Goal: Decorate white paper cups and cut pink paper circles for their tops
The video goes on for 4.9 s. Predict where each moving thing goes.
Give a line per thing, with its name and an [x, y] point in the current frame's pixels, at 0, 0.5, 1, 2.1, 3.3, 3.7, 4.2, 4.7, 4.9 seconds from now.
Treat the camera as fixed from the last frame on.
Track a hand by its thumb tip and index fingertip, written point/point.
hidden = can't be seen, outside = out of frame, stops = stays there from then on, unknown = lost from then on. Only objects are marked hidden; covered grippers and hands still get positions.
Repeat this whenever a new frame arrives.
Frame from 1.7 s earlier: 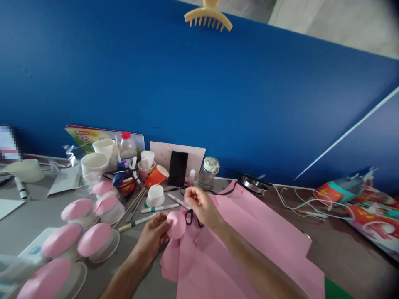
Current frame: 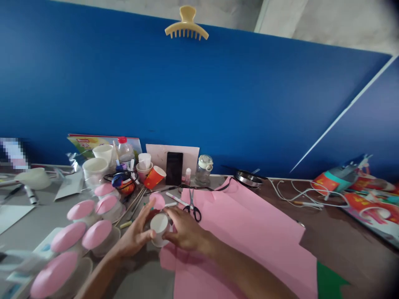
pink and white glue stick: [188, 176] [188, 176] [188, 174] [173, 196] [155, 202] [148, 206] [162, 201] [165, 211] [150, 206]
left hand: [153, 229]/[158, 202] [159, 232]/[157, 210] [157, 234]/[158, 211] [159, 232]/[160, 212] [159, 233]/[162, 213] [159, 233]/[161, 212] [161, 234]/[162, 214] [161, 233]/[161, 215] [162, 232]/[161, 217]
right hand: [162, 239]/[160, 213] [179, 203]/[177, 193] [186, 177]/[187, 173] [183, 198]/[176, 187] [148, 204]/[153, 209] [142, 210]/[151, 214] [156, 203]/[163, 210] [155, 212]/[162, 219] [143, 207]/[152, 213]

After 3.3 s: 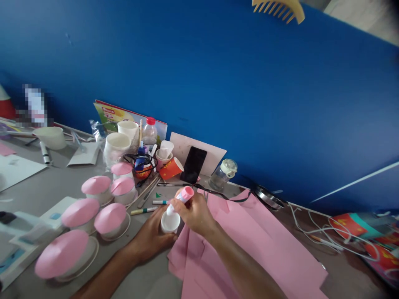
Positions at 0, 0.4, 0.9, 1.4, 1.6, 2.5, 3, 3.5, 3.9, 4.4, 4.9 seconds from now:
pink and white glue stick: [180, 199] [170, 201] [184, 199] [189, 213] [174, 204] [189, 216] [175, 198] [164, 204] [184, 200] [171, 195] [167, 215]
right hand: [173, 200]/[175, 206] [163, 203]/[172, 210] [178, 200]/[183, 208] [180, 212]/[184, 220] [167, 202]/[174, 210] [181, 218]/[186, 220] [168, 200]/[171, 203] [158, 207]/[172, 209] [179, 202]/[187, 210] [166, 195]/[174, 203] [165, 220]/[179, 222]

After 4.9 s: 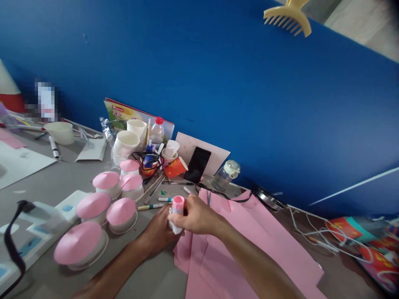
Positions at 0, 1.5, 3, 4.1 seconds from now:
pink paper cone: hidden [181, 206] [181, 202] [193, 205]
pink and white glue stick: [178, 209] [214, 177] [210, 176] [210, 176]
right hand: [173, 214]/[187, 217] [212, 178]/[213, 174] [188, 195]/[184, 194] [197, 194]/[193, 191]

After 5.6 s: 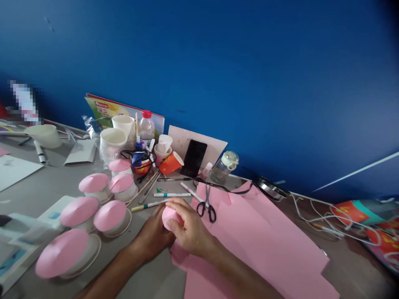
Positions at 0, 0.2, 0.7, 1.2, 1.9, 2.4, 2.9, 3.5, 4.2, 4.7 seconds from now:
right hand: [170, 221]/[163, 205] [169, 224]/[163, 207] [166, 226]/[169, 197] [166, 221]/[166, 205] [183, 199]/[187, 206] [180, 203]/[186, 209] [181, 204]/[185, 208] [179, 205]/[181, 190] [164, 222]/[164, 205] [164, 225]/[166, 201]

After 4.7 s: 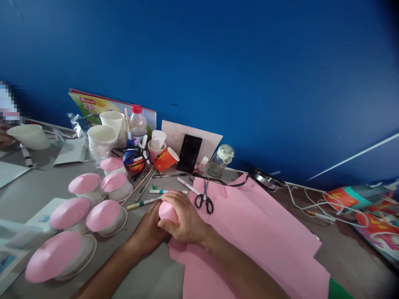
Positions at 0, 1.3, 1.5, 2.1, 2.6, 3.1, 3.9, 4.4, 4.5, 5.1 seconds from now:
pink paper cone: [168, 213] [161, 206] [161, 204] [180, 176] [170, 182] [162, 191] [160, 192] [161, 192] [162, 191] [170, 182]
white paper cup: hidden [168, 216] [168, 216] [175, 192] [172, 202] [167, 210] [166, 210] [167, 210] [168, 209] [172, 199]
left hand: [169, 221]/[174, 204] [171, 215]/[165, 200] [170, 213]/[165, 197] [162, 203]/[160, 195] [150, 201]/[153, 187] [138, 194]/[157, 184] [141, 195]/[159, 185] [143, 196]/[160, 188] [141, 196]/[158, 184] [154, 198]/[163, 188]
right hand: [159, 222]/[161, 198] [173, 212]/[170, 192] [169, 229]/[164, 194] [177, 202]/[174, 187] [182, 205]/[169, 198] [177, 210]/[164, 209] [176, 209]/[165, 214] [175, 208]/[166, 213] [176, 206]/[165, 212] [183, 200]/[168, 197]

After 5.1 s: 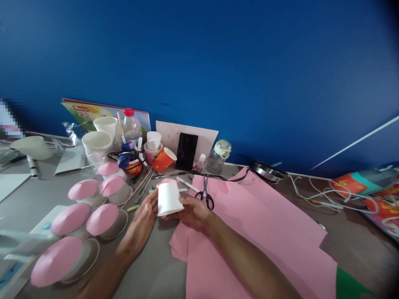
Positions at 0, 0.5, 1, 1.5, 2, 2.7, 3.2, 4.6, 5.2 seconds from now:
pink paper cone: [166, 182] [166, 182] [166, 184] [176, 180] [175, 182] [159, 203] [156, 207] [175, 181] [169, 189]
white paper cup: [169, 199] [170, 200] [168, 202] [174, 194] [175, 194] [166, 212] [165, 214] [179, 192] [172, 201]
left hand: [150, 200]/[160, 188] [152, 202]/[157, 188] [155, 207]/[166, 189] [160, 205]/[162, 192] [170, 216]/[172, 221] [152, 209]/[153, 188] [157, 203]/[159, 192] [167, 213]/[167, 221] [170, 220]/[173, 226]
right hand: [179, 199]/[165, 197] [180, 199]/[164, 198] [180, 205]/[168, 202] [175, 199]/[178, 179] [175, 198]/[181, 180] [163, 220]/[164, 198] [159, 225]/[160, 201] [175, 195]/[182, 180] [167, 203]/[177, 182]

